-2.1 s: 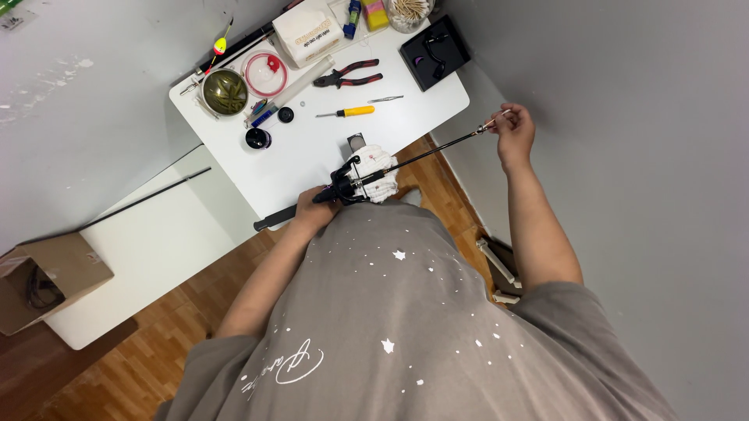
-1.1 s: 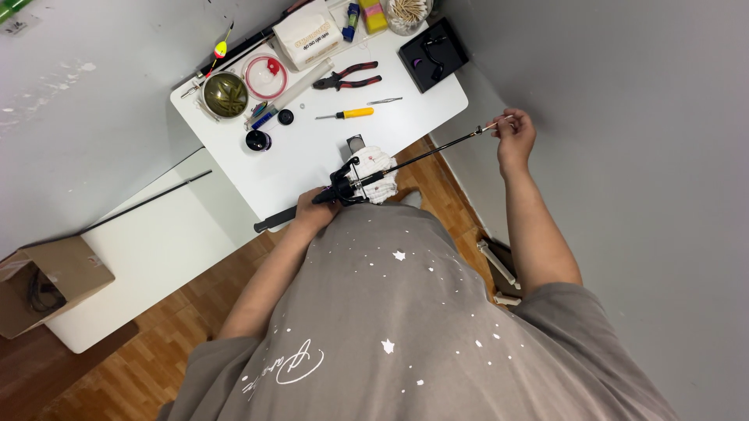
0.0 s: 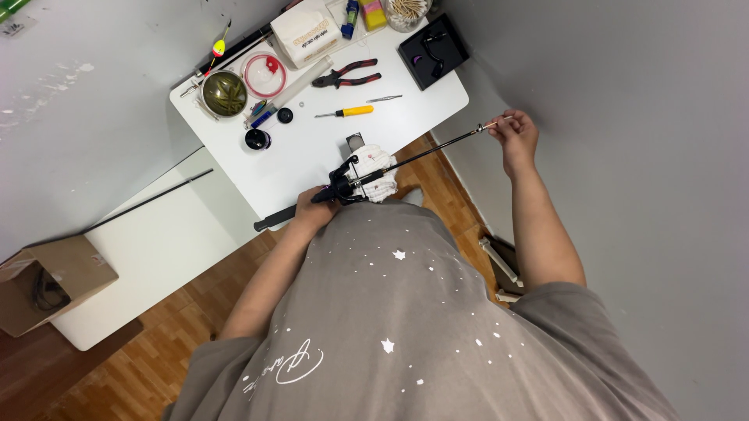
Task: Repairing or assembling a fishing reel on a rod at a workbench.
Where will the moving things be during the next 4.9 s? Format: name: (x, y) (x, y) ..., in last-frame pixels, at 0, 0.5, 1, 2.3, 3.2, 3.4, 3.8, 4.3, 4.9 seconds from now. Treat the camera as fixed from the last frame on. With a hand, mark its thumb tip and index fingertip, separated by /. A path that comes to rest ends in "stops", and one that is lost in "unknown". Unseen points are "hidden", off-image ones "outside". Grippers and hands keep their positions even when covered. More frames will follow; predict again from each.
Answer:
cotton swab: (500, 122) (498, 121) (493, 123) (488, 130) (476, 136) (477, 135) (476, 138) (477, 137) (497, 127)
right hand: (503, 117)/(505, 113) (500, 117)/(501, 111) (504, 116)/(506, 115) (491, 139)/(487, 130) (479, 146)/(474, 139) (479, 144)/(473, 138) (481, 146)/(473, 142) (481, 146)/(473, 141) (502, 135)/(495, 131)

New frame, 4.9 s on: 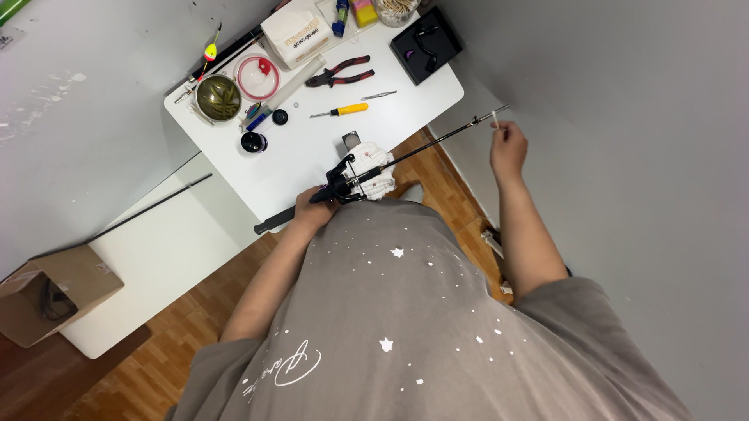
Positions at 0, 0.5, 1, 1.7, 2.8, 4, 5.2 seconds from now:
cotton swab: (495, 120) (511, 116) (513, 113) (511, 109) (522, 140) (527, 155) (528, 138)
right hand: (500, 129)/(494, 125) (515, 117)/(511, 117) (516, 116)/(514, 115) (515, 116)/(510, 105) (530, 148)/(534, 136) (540, 148)/(537, 145) (531, 132)/(526, 138)

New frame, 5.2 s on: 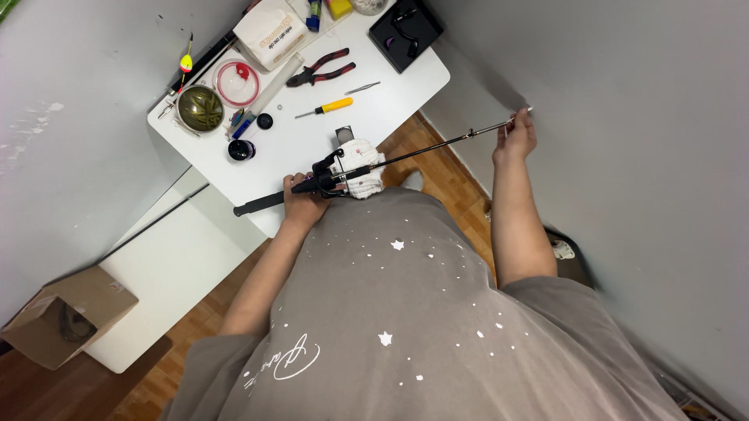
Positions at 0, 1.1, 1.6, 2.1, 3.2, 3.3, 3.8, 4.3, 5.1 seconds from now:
right hand: (525, 108)/(520, 114) (518, 118)/(530, 111) (522, 118)/(533, 112) (523, 118)/(531, 116) (524, 116)/(523, 119) (522, 114)/(520, 118) (519, 113)/(518, 117) (530, 112)/(524, 118) (547, 123)/(535, 125)

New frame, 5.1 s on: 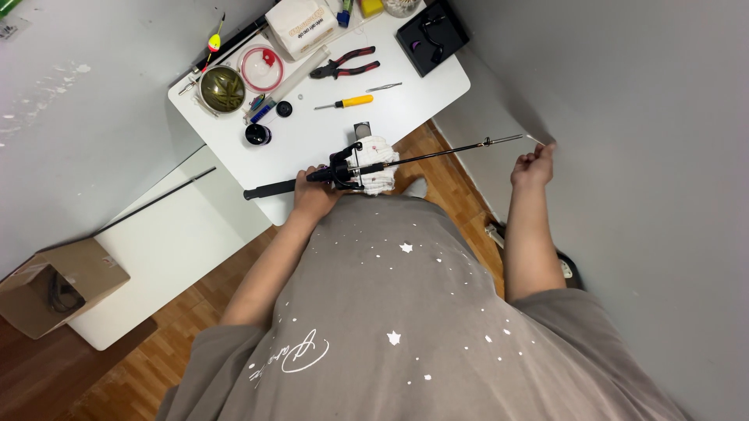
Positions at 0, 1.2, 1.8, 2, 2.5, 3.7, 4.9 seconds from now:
black fishing rod with reel: (341, 173) (346, 176) (349, 177) (351, 175) (356, 172) (349, 172) (348, 174)
cotton swab: (536, 140) (491, 123) (469, 137) (454, 135) (403, 160) hidden (370, 174)
right hand: (556, 143)/(544, 144) (495, 132)/(493, 122) (475, 143)/(470, 138) (458, 144)/(455, 136) (412, 164)/(407, 158) (375, 176)/(372, 172) (371, 180)/(368, 175)

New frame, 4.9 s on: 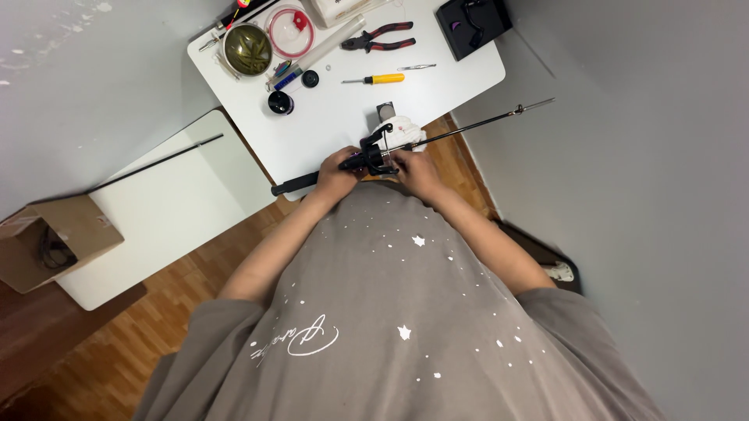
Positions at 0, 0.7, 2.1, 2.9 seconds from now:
black fishing rod with reel: (371, 156) (389, 151) (404, 152) (405, 151)
cotton swab: (393, 158) (417, 161) (414, 145) (428, 145)
left hand: (365, 168)/(362, 157) (382, 171)/(381, 124) (409, 173)/(400, 126) (401, 148)/(391, 141)
right hand: (394, 164)/(391, 159) (418, 161)/(415, 159) (423, 147)/(417, 143) (431, 142)/(428, 142)

